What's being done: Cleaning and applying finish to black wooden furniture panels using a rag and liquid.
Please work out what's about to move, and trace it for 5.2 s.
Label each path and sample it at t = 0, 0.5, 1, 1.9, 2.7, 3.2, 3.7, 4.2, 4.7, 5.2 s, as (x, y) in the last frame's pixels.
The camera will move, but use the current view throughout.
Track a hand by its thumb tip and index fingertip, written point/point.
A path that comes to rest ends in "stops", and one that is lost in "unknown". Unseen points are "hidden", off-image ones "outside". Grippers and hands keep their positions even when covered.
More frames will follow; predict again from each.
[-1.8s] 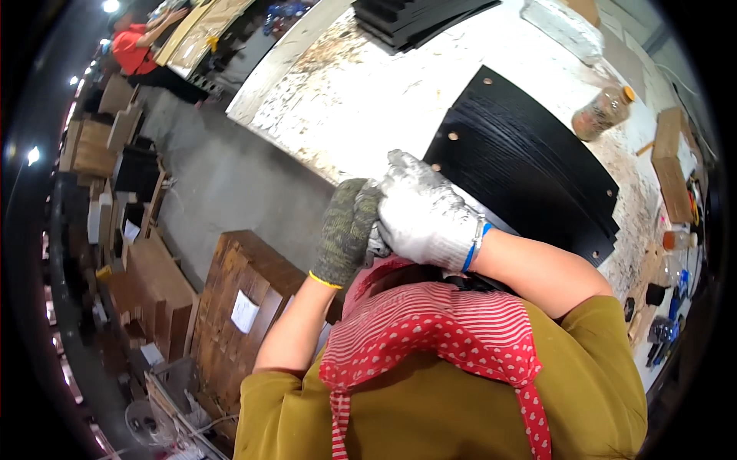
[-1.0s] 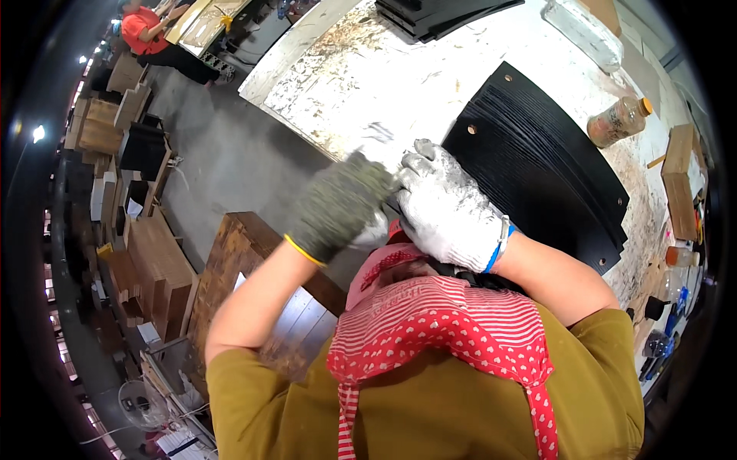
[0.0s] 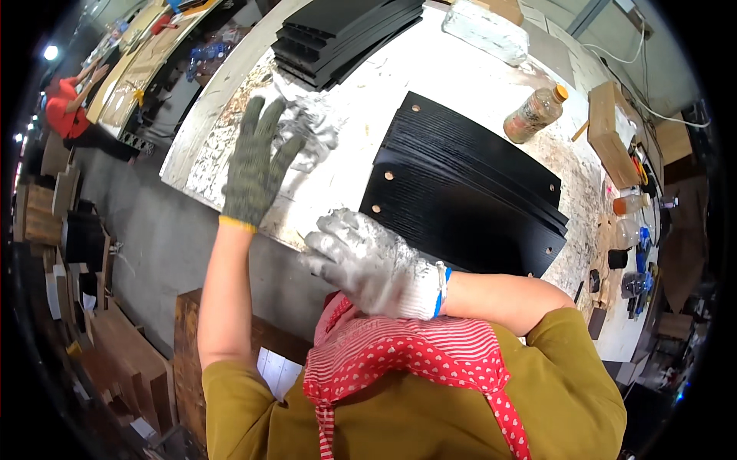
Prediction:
stack of black wooden panels: (466, 207) (452, 217) (454, 213) (454, 224) (481, 263) (478, 244) (485, 250) (464, 263) (467, 251) (484, 226)
left hand: (290, 138)/(274, 104) (328, 230)/(352, 233) (333, 224)/(357, 227) (252, 179)/(257, 154) (459, 178)/(450, 155) (443, 177)/(444, 153) (463, 204)/(460, 164) (313, 148)/(348, 155) (368, 139)/(390, 148) (413, 106)/(428, 125)
right hand: (343, 277)/(309, 254) (450, 103)/(458, 101) (456, 127)/(471, 136) (450, 239)/(469, 215) (413, 257)/(441, 213) (447, 261)/(466, 230) (572, 199)/(546, 207) (581, 253)/(552, 245) (588, 285)/(567, 258) (589, 285)/(570, 258)

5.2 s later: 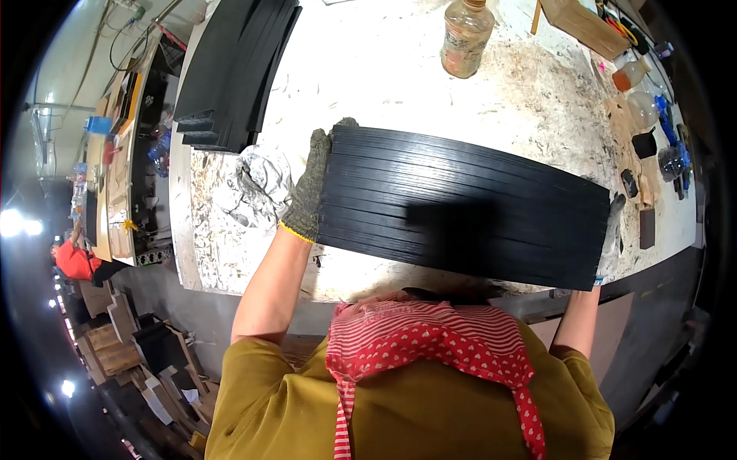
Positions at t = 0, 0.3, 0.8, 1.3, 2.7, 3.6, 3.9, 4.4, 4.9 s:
stack of black wooden panels: (463, 207) (483, 205) (450, 200) (463, 200) stops
stained white rag: (253, 187) (253, 187) (253, 187) (262, 181) (383, 72) stops
plastic bottle with orange cap: (466, 37) (466, 37) (466, 37) (466, 37) (462, 37) (320, 83) (298, 78) (298, 87) (301, 59)
left hand: (318, 126)/(353, 124) (441, 179)/(423, 124) (505, 208)/(494, 147) (260, 177)/(236, 172) (467, 71)/(450, 20) (311, 106)/(311, 68) (298, 92)/(310, 63) (282, 103)/(301, 67) (322, 72)/(307, 35)
right hand: (620, 209)/(587, 181) (611, 191)/(590, 179) (545, 164)/(540, 122) (491, 192)/(503, 134) (480, 206)/(496, 146) (483, 198)/(499, 145) stops

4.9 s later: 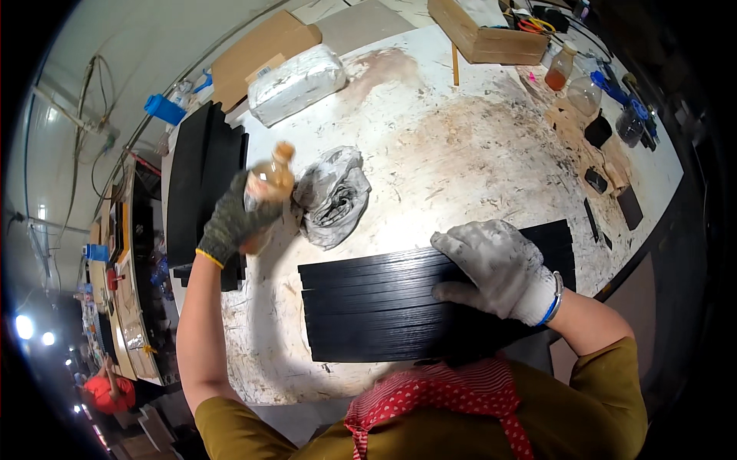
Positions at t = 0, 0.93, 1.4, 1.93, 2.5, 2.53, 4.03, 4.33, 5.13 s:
stained white rag: (333, 197) (333, 197) (262, 214) (295, 255) (264, 266) (273, 270) (323, 260) (318, 254) (302, 262)
plastic bottle with orange cap: (265, 195) (398, 95) stops
left hand: (288, 200)/(266, 164) (324, 168)/(320, 146) (265, 202)/(252, 185) (316, 267)/(311, 246) (303, 273)/(298, 252) (293, 273)/(287, 253) (368, 276)/(361, 252) (360, 279)/(355, 257) (300, 274)/(293, 257)
right hand: (446, 286)/(449, 235) (456, 288)/(456, 240) (454, 279)/(453, 235) (401, 261)/(408, 217) (402, 263)/(409, 219) (403, 261)/(409, 218) (402, 276)/(406, 229) (402, 277)/(408, 231) (404, 271)/(410, 224)

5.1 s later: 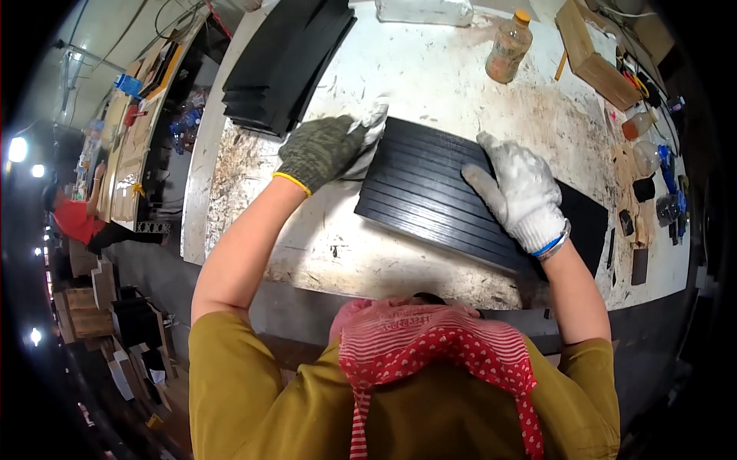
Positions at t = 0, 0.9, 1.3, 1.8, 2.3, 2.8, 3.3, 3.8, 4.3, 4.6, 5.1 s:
stack of black wooden panels: (474, 198) (474, 198) (474, 198) (474, 198) (474, 198) (474, 198) (474, 198) (457, 244) (462, 255) (461, 241) (461, 206)
stained white rag: (364, 136) (382, 163) (372, 168) (393, 129) (386, 136) (396, 116) (431, 68) (435, 82) stops
left hand: (357, 146)/(356, 130) (386, 200)/(389, 180) (354, 205)/(357, 177) (399, 149)/(390, 132) (407, 173)/(412, 145) (418, 152)/(410, 122) (409, 44)/(386, 9) (352, 124)/(388, 131) (347, 145)/(364, 143) (344, 152)/(361, 149) (345, 127)/(370, 133)
right hand: (471, 175)/(489, 140) (469, 178)/(487, 142) (471, 179)/(489, 144) (465, 178)/(485, 146) (450, 172)/(468, 155) (462, 176)/(482, 159) (464, 183)/(484, 151) (574, 197)/(573, 179) (564, 260)/(580, 237) (572, 230)/(583, 212) (592, 195)/(589, 177)

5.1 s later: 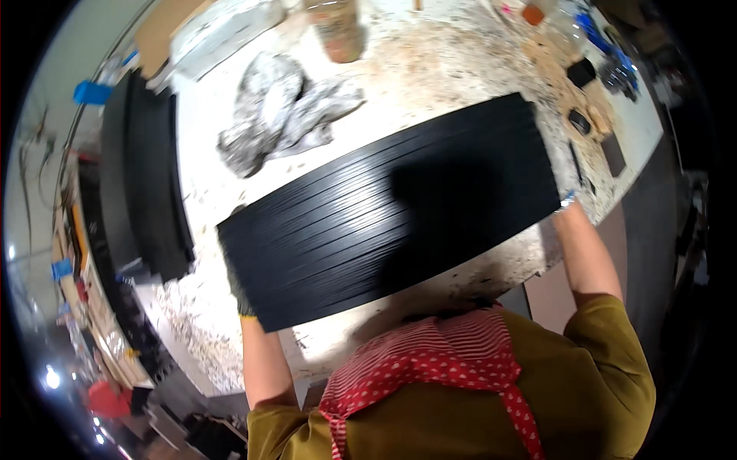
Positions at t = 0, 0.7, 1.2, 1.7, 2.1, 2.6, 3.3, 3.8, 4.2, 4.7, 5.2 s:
stack of black wooden panels: (391, 209) (387, 204) (387, 200) (392, 203) (391, 202) (399, 219) (403, 240) (391, 237) (401, 260) (406, 258) (402, 233)
left hand: (225, 234)/(253, 214) (203, 238)/(237, 216) (247, 275)/(248, 251) (257, 287)/(257, 264) (253, 276)/(256, 259) (258, 305)/(257, 288) (286, 299)/(307, 298) (292, 370)/(254, 313) (320, 338)/(256, 300) (292, 295)/(221, 208) (360, 248)/(373, 190)
right hand: (530, 126)/(516, 102) (530, 94)/(511, 86) (534, 80)/(503, 77) (530, 79)/(486, 84) (517, 94)/(495, 76) (540, 82)/(494, 81) (525, 199)/(514, 207) (557, 247)/(550, 200) (507, 262)/(528, 183) (528, 250)/(515, 207) (519, 110)/(508, 116)

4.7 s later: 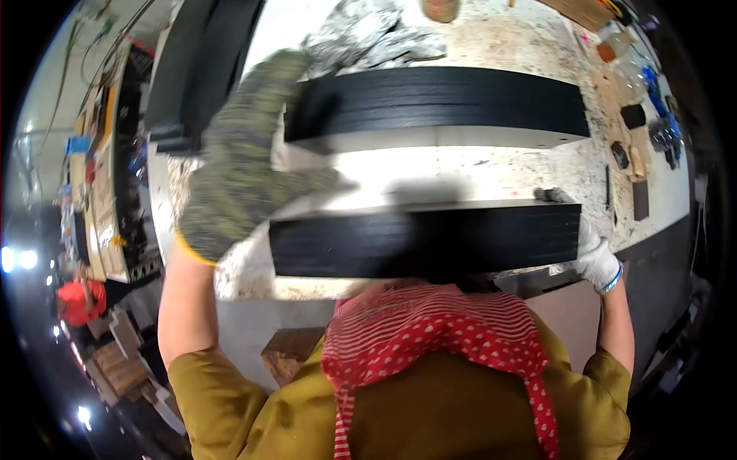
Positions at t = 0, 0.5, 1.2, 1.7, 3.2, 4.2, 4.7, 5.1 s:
stack of black wooden panels: (428, 219) (441, 183) (433, 192) (423, 214) (434, 205) (422, 220) stops
stained white rag: (368, 37) (368, 37) (368, 37) (368, 37) (368, 37) (333, 26) (321, 119) (326, 111)
left hand: (335, 178)/(319, 56) (406, 171)/(441, 117) (320, 125)/(329, 141) (299, 212)/(272, 148) (251, 168)/(285, 149) outside (316, 108)/(313, 70) (425, 5)/outside
right hand: (550, 241)/(549, 195) (574, 114)/(561, 120) (558, 130)/(546, 138) (566, 191)/(566, 150) (595, 160)/(594, 125) (418, 210)/(432, 148) (421, 211)/(427, 146) (409, 217)/(422, 152)

